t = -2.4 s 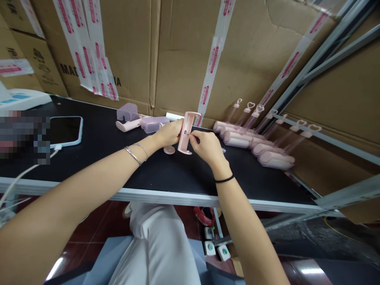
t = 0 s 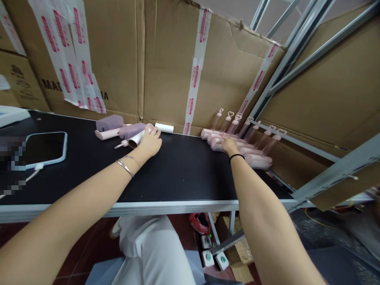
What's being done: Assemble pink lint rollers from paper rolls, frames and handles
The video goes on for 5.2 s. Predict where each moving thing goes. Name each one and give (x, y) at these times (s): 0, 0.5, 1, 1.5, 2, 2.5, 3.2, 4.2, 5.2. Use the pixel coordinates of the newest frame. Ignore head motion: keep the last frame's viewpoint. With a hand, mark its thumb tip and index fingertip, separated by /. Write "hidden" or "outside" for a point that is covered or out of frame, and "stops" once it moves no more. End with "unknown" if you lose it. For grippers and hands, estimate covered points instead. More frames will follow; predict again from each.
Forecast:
small screwdriver: (211, 151) (202, 147) (210, 147) (197, 150) (200, 151) (201, 145) hidden (189, 151) (191, 140)
pink roller frame with handle: (221, 142) (192, 126) (216, 129) (195, 132) (188, 141) (186, 133) (168, 153) (158, 144) (154, 137)
translucent purple roller cover: (218, 146) (183, 131) (159, 124) (149, 128) stops
white paper roll: hidden hidden (207, 134) (188, 137) (191, 149) (194, 139) (177, 151) (181, 141) (171, 143)
left hand: (159, 142)/(160, 143) (185, 142)/(176, 124) (166, 143)/(178, 136) (181, 137)/(178, 126) (188, 150)/(186, 147) (182, 122)/(171, 139) (181, 137)/(177, 136) (164, 119)/(165, 122) (177, 148)/(176, 133)
right hand: (225, 143)/(222, 136) (193, 123)/(189, 119) (221, 129)/(221, 125) (200, 129)/(200, 127) (202, 125)/(197, 127) (191, 128)/(191, 124) (167, 147)/(170, 143) (178, 135)/(180, 129) (184, 139)/(183, 142)

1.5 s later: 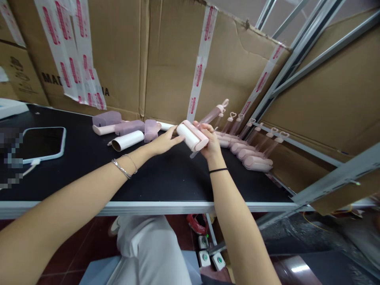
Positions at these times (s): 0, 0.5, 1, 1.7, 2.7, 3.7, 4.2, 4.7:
small screwdriver: (198, 150) (201, 151) (203, 145) hidden (190, 151) (192, 140) (192, 140) (188, 137)
pink roller frame with handle: (197, 131) (190, 141) (189, 132) (169, 152) (159, 143) (155, 136) stops
white paper roll: (189, 137) (191, 149) (196, 138) (178, 151) (182, 141) (172, 142) stops
left hand: (182, 137)/(179, 125) (189, 150)/(186, 146) (184, 121)/(172, 138) (182, 137)/(178, 135) (166, 118)/(166, 121) (178, 148)/(177, 132) (177, 148)/(178, 132) (180, 142)/(179, 137)
right hand: (202, 128)/(202, 127) (204, 125)/(198, 127) (193, 127)/(193, 124) (167, 146)/(171, 142) (179, 134)/(182, 128) (186, 138)/(183, 142) (185, 139)/(182, 143) (187, 136)/(181, 136)

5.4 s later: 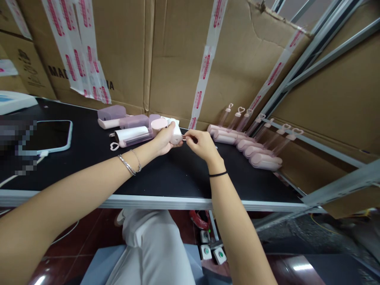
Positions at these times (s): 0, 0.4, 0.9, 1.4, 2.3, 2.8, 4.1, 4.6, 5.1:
small screwdriver: (190, 139) (191, 140) (192, 140) (192, 140) (197, 133) (191, 126) (185, 139) (186, 140) (187, 142)
pink roller frame with handle: (157, 129) (157, 129) (157, 129) (157, 129) (165, 124) (172, 120) (175, 133) stops
white paper roll: (175, 132) (175, 133) (176, 134) (177, 134) (201, 138) stops
round pink end cap: (176, 140) (177, 142) (177, 142) (181, 160) stops
left hand: (176, 121)/(177, 126) (176, 124)/(177, 127) (176, 123)/(178, 128) (180, 125)/(183, 129) (161, 134)/(161, 123) (176, 128)/(174, 125) (174, 132)/(171, 135) unknown
right hand: (188, 139)/(183, 141) (188, 141)/(184, 145) (189, 140)/(186, 144) (189, 140)/(188, 142) (194, 133)/(194, 136) (188, 126)/(183, 130) (180, 136)/(180, 141) (178, 136)/(178, 138) (177, 136)/(180, 143)

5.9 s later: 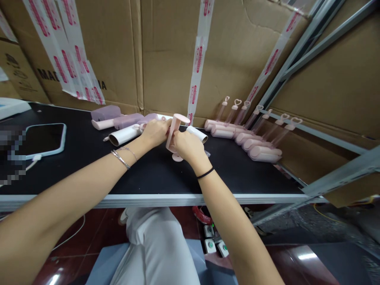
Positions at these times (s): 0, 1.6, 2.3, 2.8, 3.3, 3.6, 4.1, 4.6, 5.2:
small screwdriver: (190, 145) hidden hidden (195, 128) (196, 135) (197, 140) (213, 130) (212, 127) (198, 127)
pink roller frame with handle: (173, 133) (154, 125) (150, 125) hidden hidden hidden hidden hidden hidden
pink roller frame with handle: (224, 128) (221, 129) (198, 113) (186, 113) (171, 113) (188, 122) (202, 125) (183, 112) (180, 135)
translucent purple roller cover: (223, 133) (217, 134) (194, 120) (179, 119) (161, 116) (174, 125) (175, 139) (184, 143) (184, 143)
white paper roll: hidden hidden hidden hidden (165, 116) (180, 124) (194, 130) (190, 122) (185, 148)
left hand: (168, 128)/(169, 125) (170, 140)/(175, 144) (181, 136)/(179, 120) unknown
right hand: (176, 139)/(175, 141) (221, 131)/(220, 122) (209, 120)/(197, 106) (192, 123)/(194, 105) (189, 120)/(191, 126) (201, 112)/(200, 124) (209, 111)/(210, 116) (200, 113)/(211, 110) (190, 122)/(188, 130)

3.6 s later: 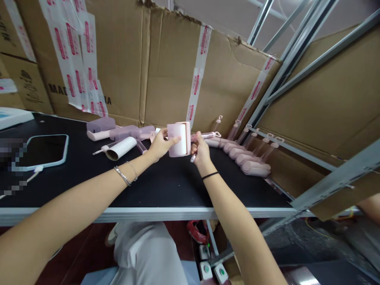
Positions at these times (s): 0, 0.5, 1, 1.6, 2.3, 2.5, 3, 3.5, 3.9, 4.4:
small screwdriver: (195, 154) (210, 145) (209, 143) (197, 142) (188, 146) (186, 146) (188, 148) (191, 147) (192, 144) (186, 145)
pink roller frame with handle: (188, 139) (200, 141) (185, 130) (181, 150) (170, 156) (168, 156) (170, 153) (164, 150) (161, 145) hidden
translucent purple roller cover: (175, 140) (176, 153) (183, 157) stops
white paper roll: (180, 139) (192, 145) (189, 137) (184, 161) (178, 154) (177, 154) (178, 151) (176, 148) (180, 144) (171, 145)
left hand: (180, 136)/(173, 131) (182, 144)/(178, 135) (182, 142)/(179, 136) (187, 155)/(181, 147) (181, 136)/(180, 138) (178, 135)/(178, 138) (176, 131)/(177, 136) (170, 128)/(172, 133) (182, 143)/(180, 125) (176, 149)/(176, 136)
right hand: (200, 130)/(198, 140) (206, 129)/(207, 133) (199, 131)/(208, 128) (189, 138)/(187, 145) (172, 147)/(178, 138) (169, 149)/(177, 142) (172, 146)/(175, 137) (175, 144)/(176, 134) (179, 138)/(183, 132) (184, 144)/(181, 147)

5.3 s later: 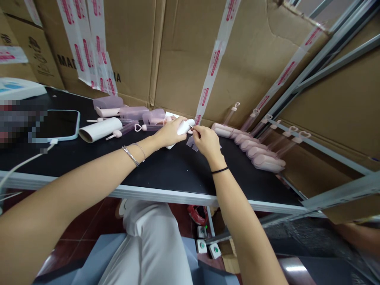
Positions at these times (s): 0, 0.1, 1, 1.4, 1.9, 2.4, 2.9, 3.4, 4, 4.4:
small screwdriver: (197, 132) (197, 132) (190, 130) (215, 124) (215, 125) (188, 140) (211, 121) (190, 134) stops
pink roller frame with handle: hidden hidden (177, 135) (177, 135) (177, 135) (172, 129) (175, 113) (179, 127) stops
white paper roll: (180, 131) (181, 130) (175, 113) (175, 107) (185, 118) (187, 144) stops
round pink end cap: hidden hidden (178, 128) (189, 137) (189, 137) (189, 137) (189, 137) hidden hidden hidden
left hand: (184, 136)/(187, 121) (184, 136)/(186, 120) (179, 112)/(180, 114) (182, 119)/(176, 111) (187, 128)/(180, 117) (164, 132)/(169, 127) (175, 121)/(174, 120) (180, 131)/(175, 132) (176, 131)/(175, 131) (175, 131)/(174, 129)
right hand: (195, 131)/(191, 133) (195, 131)/(191, 134) (189, 129)/(184, 129) (215, 123)/(208, 123) (212, 124)/(207, 127) (181, 142)/(181, 137) (207, 120)/(199, 123) (189, 134)/(184, 136) (185, 133)/(184, 132) (184, 133)/(186, 136)

